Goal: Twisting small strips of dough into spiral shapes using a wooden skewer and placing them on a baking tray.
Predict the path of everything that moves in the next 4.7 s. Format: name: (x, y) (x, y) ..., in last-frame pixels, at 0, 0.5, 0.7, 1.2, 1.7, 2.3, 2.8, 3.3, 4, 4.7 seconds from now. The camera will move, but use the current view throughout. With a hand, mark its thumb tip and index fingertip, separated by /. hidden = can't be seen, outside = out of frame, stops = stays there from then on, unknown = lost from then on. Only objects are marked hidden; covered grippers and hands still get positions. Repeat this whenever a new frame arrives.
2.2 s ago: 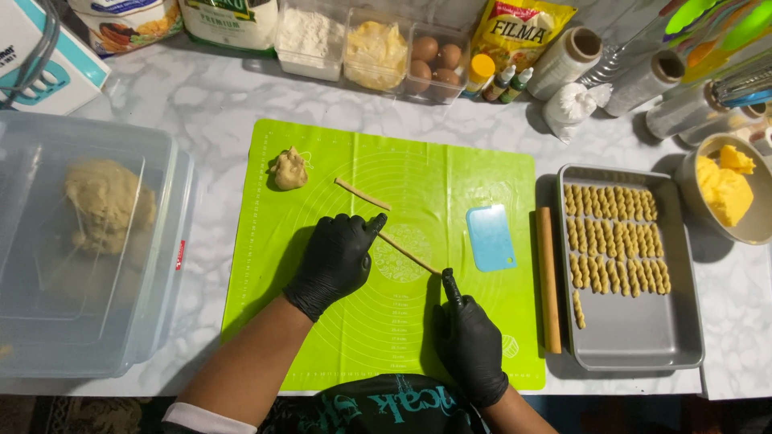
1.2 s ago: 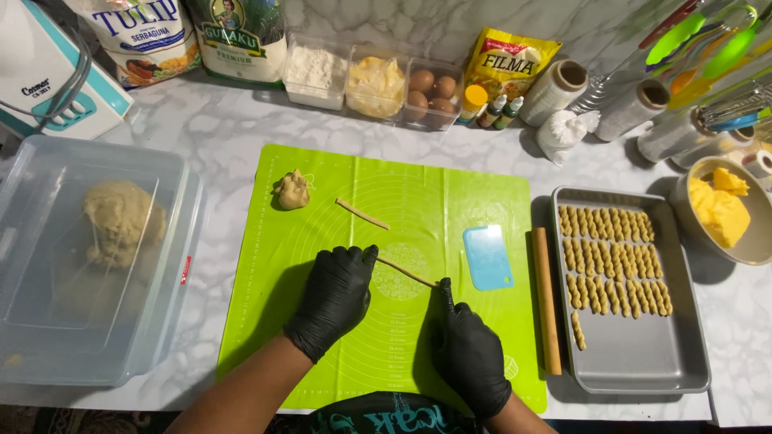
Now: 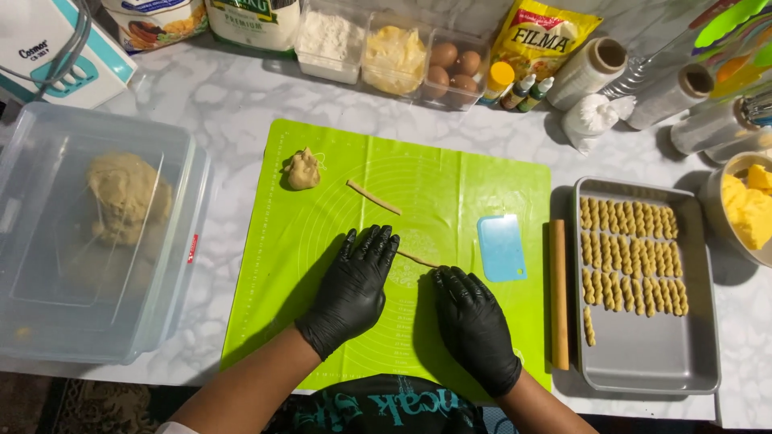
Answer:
left hand: (380, 283)/(397, 236) (378, 283)/(387, 233) (376, 278)/(385, 229) (374, 286)/(383, 241) (372, 293)/(381, 254) (373, 290)/(385, 245) (371, 286)/(379, 245) (376, 264)/(378, 252) (384, 248)/(380, 261) (405, 254)/(412, 238)
right hand: (443, 302)/(436, 273) (430, 295)/(431, 260) (442, 307)/(448, 274) (446, 291)/(456, 255) (452, 267)/(449, 240) (473, 248)/(469, 220) (462, 282)/(456, 254) (456, 249)/(451, 239) (446, 242)/(455, 218) (409, 264)/(411, 236)

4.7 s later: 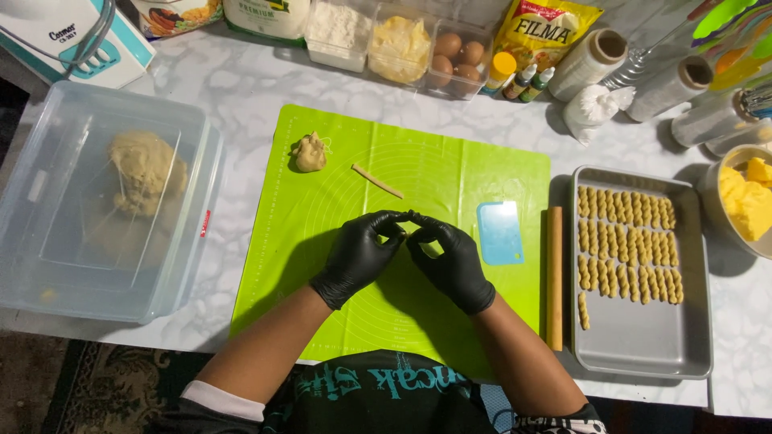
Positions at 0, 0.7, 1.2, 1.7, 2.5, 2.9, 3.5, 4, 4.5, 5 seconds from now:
thin dough strip: (408, 234) (421, 234) (413, 238) (417, 241) (421, 243) (418, 238) stops
left hand: (404, 234)/(410, 218) (426, 233)/(440, 213) (410, 225)/(417, 215) (411, 238)/(408, 224) (411, 239)/(412, 236) (411, 235)/(411, 231) (402, 234)/(396, 236) (397, 232)/(394, 229) (389, 247)/(389, 234) (402, 231)/(394, 235)
right hand: (407, 244)/(410, 216) (446, 222)/(420, 231) (426, 245)/(416, 247) (435, 245)/(424, 246) (428, 249)/(431, 235) (429, 244)/(432, 231) (427, 246)/(425, 237) (434, 245)/(432, 237) (439, 245)/(434, 239) (441, 244)/(435, 240)

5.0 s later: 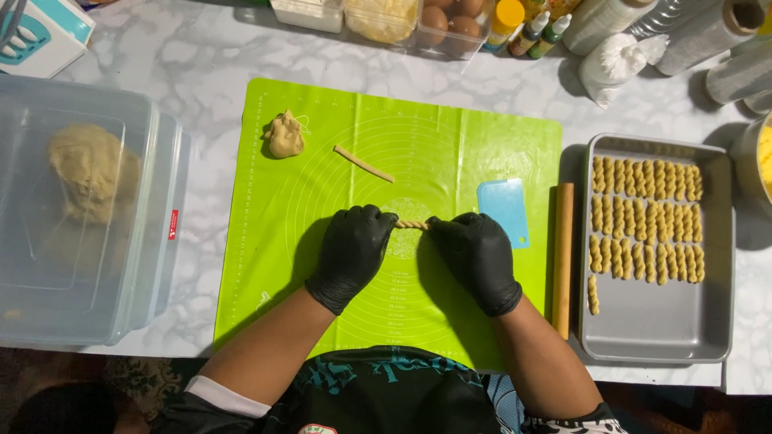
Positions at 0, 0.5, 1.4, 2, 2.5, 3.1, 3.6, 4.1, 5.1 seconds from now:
thin dough strip: (411, 224) (411, 225) (400, 222) (603, 304) (605, 293) stops
left hand: (392, 221)/(384, 227) (388, 221)/(384, 220) (369, 244)/(380, 195) (367, 247)/(391, 211) (369, 247)/(394, 207) (372, 248)/(398, 208) (373, 247)/(399, 207) (397, 264)/(404, 254) (333, 161)/(339, 151)
right hand: (437, 232)/(431, 227) (437, 233)/(431, 228) (404, 231)/(404, 227) (610, 293)/(610, 321) (616, 289)/(615, 288) (611, 312)/(614, 296) (615, 320)/(617, 302) (642, 305)/(648, 288) (412, 246)/(413, 240)

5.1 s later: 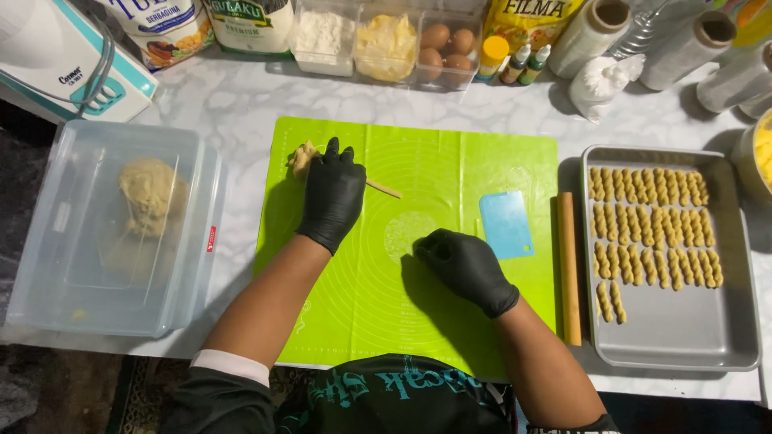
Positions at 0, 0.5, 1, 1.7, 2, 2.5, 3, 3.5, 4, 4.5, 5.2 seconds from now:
short dough strip: (375, 186) (434, 229) (417, 241) (416, 240) (413, 241) (409, 241) (401, 239) (407, 240) (411, 239) (416, 241) (420, 240)
left hand: (347, 179)/(352, 171) (431, 223)/(434, 219) (406, 240)/(403, 239) (385, 246)/(385, 231) (385, 241)/(384, 231) (395, 240)/(389, 237) (395, 238)/(388, 236) (394, 240)/(387, 236) (394, 240)/(388, 234) (393, 240)/(388, 235) (393, 238)/(384, 239)
right hand: (418, 252)/(420, 247) (423, 245)/(429, 210) (430, 244)/(427, 232) (444, 242)/(445, 239) (434, 244)/(434, 234) (418, 240)/(413, 239) (405, 241)/(397, 238) (419, 241)/(410, 238) (428, 241)/(421, 236) (434, 243)/(429, 237) (442, 245)/(439, 239)

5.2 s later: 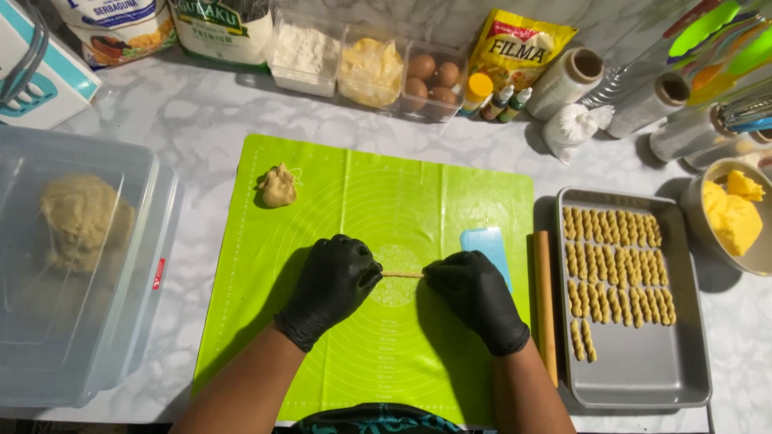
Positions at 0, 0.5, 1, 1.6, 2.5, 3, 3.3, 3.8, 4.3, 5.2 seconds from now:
short dough strip: (402, 275) (400, 274) (397, 273) (389, 270) (396, 273) (401, 274) (401, 273) (401, 272) (401, 271) (386, 273)
left hand: (375, 274)/(367, 276) (378, 275)/(371, 270) (387, 273)/(378, 272) (390, 276)/(384, 272) (387, 270)/(382, 272) (387, 268)/(375, 271) (371, 276)/(376, 242) (403, 317)/(407, 273) (376, 285)/(380, 253) (357, 276)/(362, 262)
right hand: (425, 280)/(421, 274) (430, 279)/(425, 270) (420, 277)/(412, 270) (400, 277)/(397, 272) (411, 277)/(406, 275) (423, 279)/(418, 270) (446, 288)/(442, 265) (410, 322)/(408, 281) (433, 283)/(432, 262) (422, 278)/(423, 272)

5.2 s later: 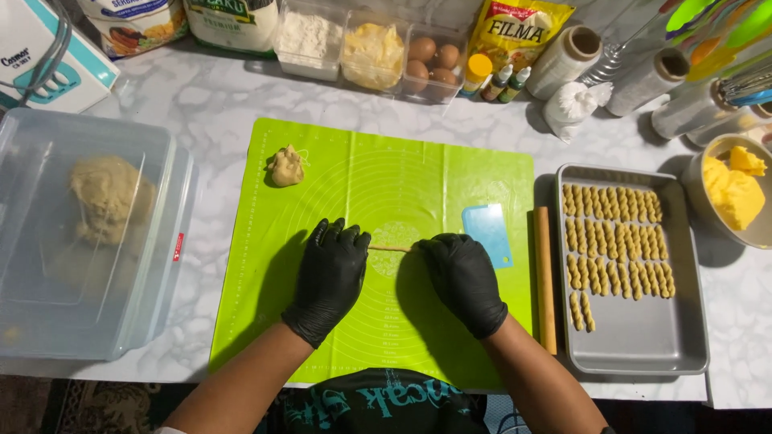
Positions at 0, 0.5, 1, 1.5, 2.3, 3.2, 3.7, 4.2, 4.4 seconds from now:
left hand: (362, 251)/(367, 238) (390, 293)/(387, 249) (386, 298)/(385, 251) (387, 297)/(384, 248) (371, 263)/(370, 209) (385, 276)/(379, 226) (387, 303)/(380, 251) (372, 271)/(370, 221) (378, 298)/(376, 248)
right hand: (425, 253)/(425, 248) (397, 299)/(392, 258) (400, 300)/(397, 254) (394, 299)/(393, 254) (412, 268)/(414, 221) (398, 280)/(410, 232) (388, 303)/(390, 258) (406, 281)/(410, 235) (400, 305)/(406, 259)

